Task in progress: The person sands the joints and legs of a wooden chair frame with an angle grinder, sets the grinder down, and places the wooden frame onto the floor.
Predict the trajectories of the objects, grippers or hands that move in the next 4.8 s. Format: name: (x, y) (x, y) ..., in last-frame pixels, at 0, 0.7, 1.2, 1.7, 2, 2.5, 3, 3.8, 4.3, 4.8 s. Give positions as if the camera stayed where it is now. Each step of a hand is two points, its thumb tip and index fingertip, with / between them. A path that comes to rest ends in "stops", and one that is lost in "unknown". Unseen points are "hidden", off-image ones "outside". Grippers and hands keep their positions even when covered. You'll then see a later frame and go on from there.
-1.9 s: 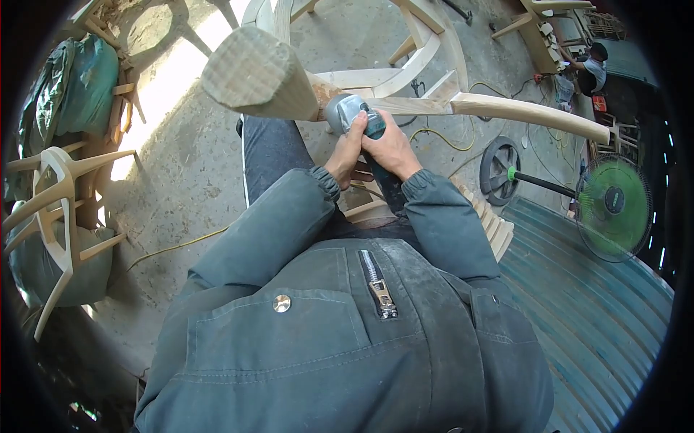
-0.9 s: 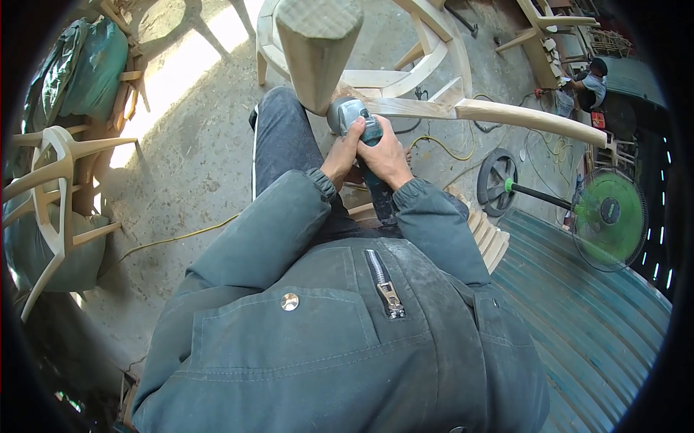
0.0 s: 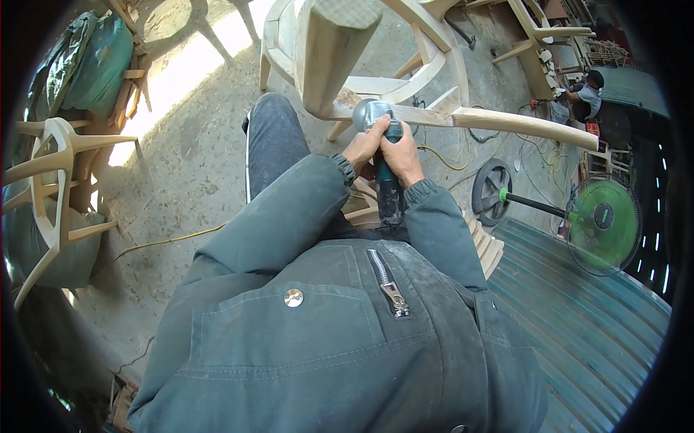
teal angle grinder: (386, 146) (382, 146) (396, 150) (381, 125) (403, 135) (404, 126) (368, 78) (365, 76) (361, 72) (358, 65)
left hand: (384, 114)/(381, 137) (375, 130)/(386, 147) (394, 139)/(399, 147) (376, 107)/(379, 126) (400, 115)/(400, 135) (402, 106)/(398, 126) (356, 63)/(374, 83) (352, 68)/(374, 81) (346, 62)/(361, 68) (342, 57)/(360, 65)
right hand: (376, 128)/(392, 120) (366, 144)/(383, 125) (382, 148)/(402, 128) (368, 120)/(381, 106) (388, 129)/(404, 117) (391, 122)/(405, 109) (356, 85)/(360, 67) (356, 85)/(363, 66) (351, 77)/(360, 58) (346, 70)/(355, 53)

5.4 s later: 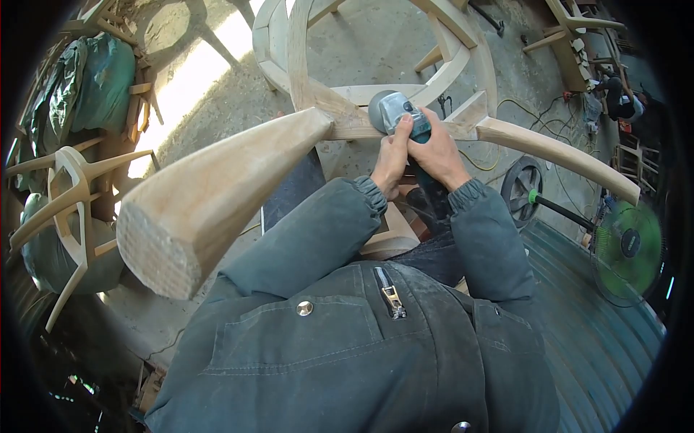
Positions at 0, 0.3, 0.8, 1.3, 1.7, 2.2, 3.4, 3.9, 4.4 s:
teal angle grinder: (416, 132) (392, 136) (408, 149) (392, 148) (382, 170) (407, 207) (354, 201) (344, 212) (385, 189)
wooden chair frame: (363, 128) (363, 128) (363, 128) (363, 128) (363, 128) (363, 128) (403, 139) (396, 143) (418, 129)
left hand: (404, 115)/(416, 130) (372, 125)/(400, 133) (395, 137)/(409, 147) (382, 136)/(393, 151) (370, 160)/(387, 171) (268, 258)/(146, 174) (318, 152)/(293, 117) (334, 155)/(286, 98) (307, 185)/(277, 140)
right hand: (398, 136)/(416, 108) (375, 146)/(389, 112) (391, 156)/(407, 126) (375, 156)/(397, 127) (366, 179)/(390, 150) (438, 174)/(399, 178) (381, 163)/(343, 169) (372, 177)/(336, 182) (400, 146)/(364, 160)

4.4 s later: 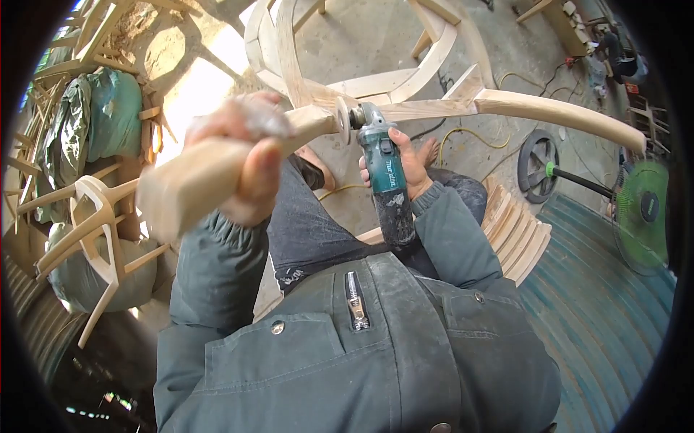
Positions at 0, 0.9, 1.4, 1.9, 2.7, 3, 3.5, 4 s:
teal angle grinder: (386, 171) (393, 152) (377, 167) (373, 173) (381, 103) (392, 103) (424, 133) (439, 136)
wooden chair frame: (410, 109) (397, 96) (407, 94) (403, 93) (412, 82) (422, 81) (405, 91) (445, 99)
left hand: (270, 156)/(250, 129) (275, 126)/(244, 138) (261, 128)/(241, 141) (267, 118)/(243, 135) (279, 128)/(240, 126) (270, 124)/(242, 132) (271, 119)/(239, 122) (245, 126)/(236, 136)
right hand: (393, 127)/(363, 147) (381, 110)/(369, 134) (380, 130)/(359, 153) (383, 135)/(353, 162) (344, 72)/(355, 100) (357, 74)/(362, 99) (398, 100)/(393, 121) (456, 107)/(422, 112)

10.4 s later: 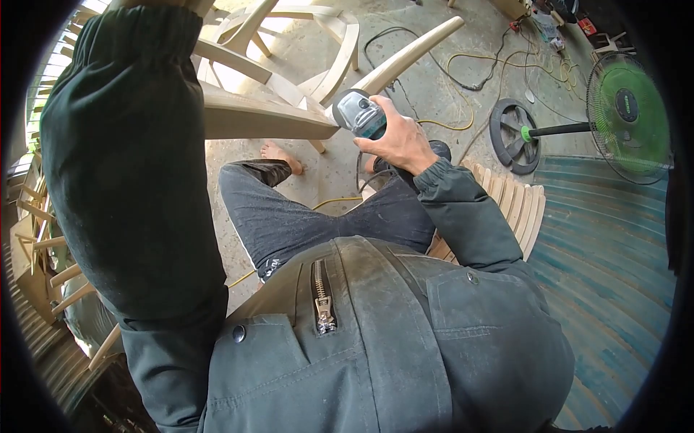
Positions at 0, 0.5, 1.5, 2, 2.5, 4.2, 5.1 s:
teal angle grinder: hidden (376, 122) (372, 114) (371, 126) (372, 128) (479, 104) (514, 161)

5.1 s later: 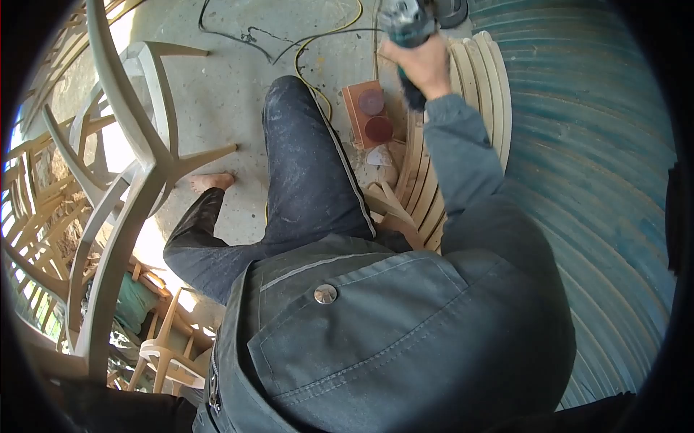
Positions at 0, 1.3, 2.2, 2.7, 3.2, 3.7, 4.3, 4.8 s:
teal angle grinder: (410, 38) (309, 61) (320, 67) (320, 67) (320, 67) hidden hidden hidden
wooden chair frame: (136, 206) (144, 183) (145, 173) (129, 265) (120, 396) (154, 355) (175, 378) (186, 327)
right hand: (386, 43)/(405, 30) (313, 61)/(311, 51) (347, 101)/(364, 82) (353, 129)/(369, 118) (225, 52)/(248, 22) (108, 257)/(118, 258) (149, 384)/(140, 363) (177, 348)/(168, 331)

